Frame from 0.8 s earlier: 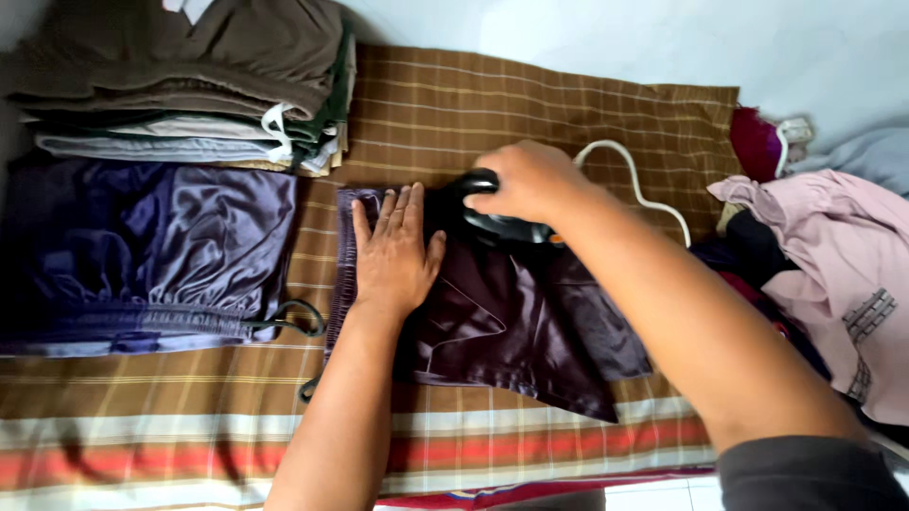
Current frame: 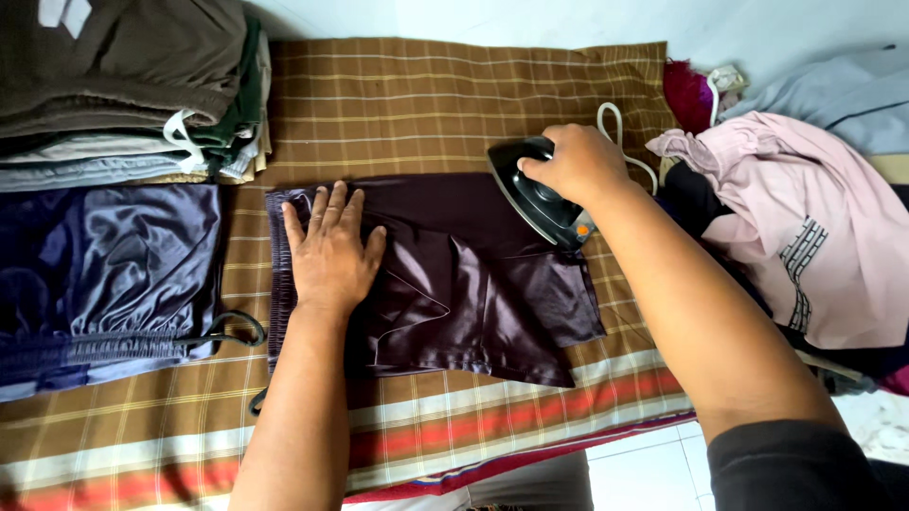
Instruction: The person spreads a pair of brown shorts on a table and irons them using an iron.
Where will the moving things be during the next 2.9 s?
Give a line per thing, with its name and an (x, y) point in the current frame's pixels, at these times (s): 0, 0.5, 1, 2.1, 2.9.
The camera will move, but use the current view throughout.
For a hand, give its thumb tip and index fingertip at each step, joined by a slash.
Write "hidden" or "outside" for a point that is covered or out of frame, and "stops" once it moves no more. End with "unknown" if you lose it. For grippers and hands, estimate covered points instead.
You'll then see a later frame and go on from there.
black clothes iron: (540, 196) (578, 177) (591, 175) (591, 175) (612, 166)
left hand: (383, 230)/(359, 194) (382, 231)/(358, 195) (377, 221)/(357, 189) (402, 252)/(380, 205) (502, 329)/(488, 264)
right hand: (526, 163)/(547, 160) (565, 141)/(594, 123) (419, 324)/(412, 304) (483, 266)/(517, 217) (616, 136)/(640, 106)

